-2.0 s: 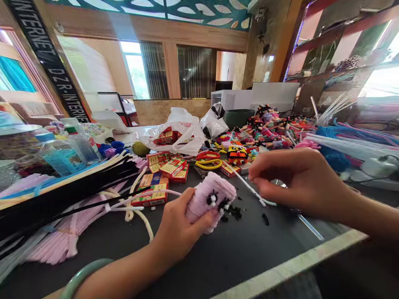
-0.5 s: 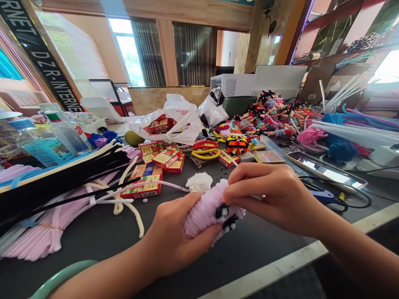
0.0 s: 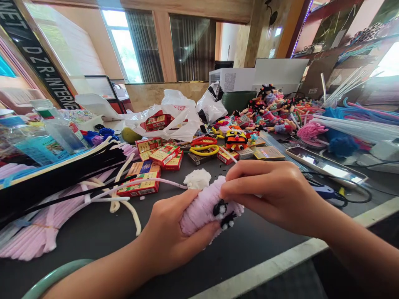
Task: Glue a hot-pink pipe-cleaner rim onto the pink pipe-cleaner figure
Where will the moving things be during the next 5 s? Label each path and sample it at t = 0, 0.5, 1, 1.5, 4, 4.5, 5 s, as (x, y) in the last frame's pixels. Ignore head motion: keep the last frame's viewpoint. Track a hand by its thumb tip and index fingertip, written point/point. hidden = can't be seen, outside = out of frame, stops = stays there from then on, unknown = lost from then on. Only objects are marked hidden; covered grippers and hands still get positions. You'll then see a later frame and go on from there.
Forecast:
pink pipe-cleaner figure with eyes: (209, 210) (209, 210) (210, 213) (212, 211) (204, 203) (213, 211) (202, 198)
left hand: (213, 221)/(210, 210) (213, 222)/(210, 212) (213, 226)/(211, 214) (212, 223)/(210, 213) (207, 195)/(206, 198) (217, 211)/(213, 212) (202, 188)/(203, 193)
right hand: (227, 188)/(222, 205) (230, 186)/(220, 207) (233, 185)/(222, 210) (235, 183)/(215, 199) (325, 156)/(304, 159) (306, 167)/(297, 166) unknown

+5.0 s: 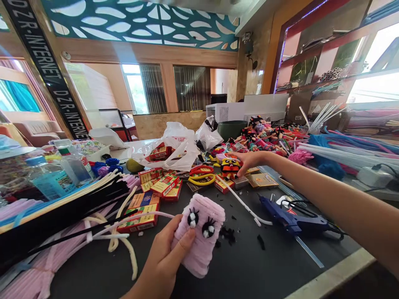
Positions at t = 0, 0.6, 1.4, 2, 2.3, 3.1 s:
pink pipe-cleaner figure with eyes: (199, 234) (196, 227) (186, 215) (189, 216) (190, 217) (192, 218)
left hand: (198, 225)/(200, 229) (191, 218)/(193, 217) (192, 212)/(187, 203) (192, 215)/(188, 208) (194, 217)/(190, 209) (196, 219)/(193, 210)

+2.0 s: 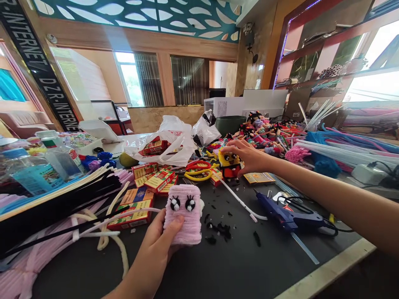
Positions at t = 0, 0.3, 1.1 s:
right hand: (236, 176)/(220, 152) (236, 175)/(221, 153) (233, 172)/(222, 163)

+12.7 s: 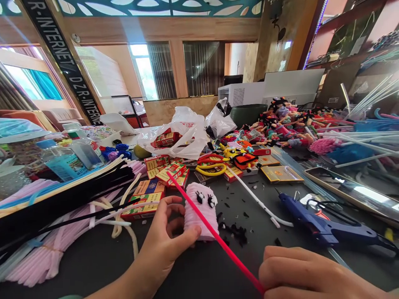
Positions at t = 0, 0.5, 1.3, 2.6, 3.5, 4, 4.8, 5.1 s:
pink pipe-cleaner figure with eyes: (201, 212) (198, 205) (208, 217) (215, 218) (216, 215) (225, 219) (214, 233) (204, 229)
hot-pink pipe cleaner: hidden hidden (214, 197) (267, 178) (278, 170) (327, 175) (312, 202) (284, 177)
left hand: (202, 222)/(182, 203) (199, 221)/(178, 194) (195, 227)/(189, 201) (210, 240)/(192, 197) (212, 237)/(191, 193) (223, 249)/(201, 195) (207, 238)/(213, 206) (192, 225)/(218, 212)

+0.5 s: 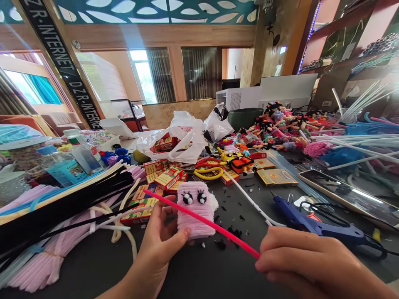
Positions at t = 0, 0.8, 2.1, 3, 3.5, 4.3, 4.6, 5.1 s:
pink pipe-cleaner figure with eyes: (195, 210) (205, 221) (210, 223) (212, 219) (221, 223) (210, 236) (200, 233) (200, 242)
hot-pink pipe cleaner: hidden (211, 201) (259, 183) (269, 176) (312, 181) (299, 206) (274, 182) (329, 195)
left hand: (195, 225)/(176, 199) (192, 232)/(187, 206) (205, 243)/(189, 202) (207, 240)/(189, 198) (218, 252)/(198, 200) (202, 242)/(209, 210) (189, 229)/(213, 217) (186, 264)/(219, 227)

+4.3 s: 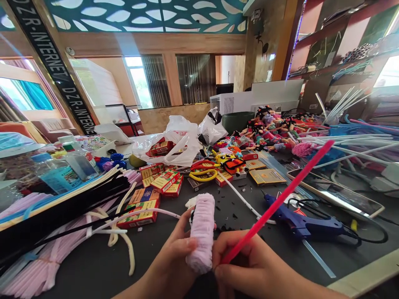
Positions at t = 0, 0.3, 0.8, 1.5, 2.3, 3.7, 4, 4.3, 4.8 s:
pink pipe-cleaner figure with eyes: (202, 233) (193, 229) (192, 237) (217, 260) (216, 255) (225, 264) (218, 258) (213, 251) (215, 253)
hot-pink pipe cleaner: (279, 200) (258, 180) (303, 189) (320, 206) (333, 181) (344, 249) (340, 250) (336, 237) (330, 239)
left hand: (194, 237)/(202, 209) (182, 226)/(206, 214) (180, 256)/(210, 223) outside/(221, 229) (194, 286)/(231, 247) (214, 245)/(219, 222) (222, 285)/(211, 218) (223, 275)/(204, 215) (229, 289)/(207, 218)
right hand: (210, 278)/(215, 271) (228, 233)/(250, 266) (229, 237)/(246, 256) (228, 223)/(226, 232) (234, 223)/(243, 237) (253, 209)/(239, 228) (248, 221)/(242, 226) (258, 227)/(255, 218) (253, 224)/(261, 218)

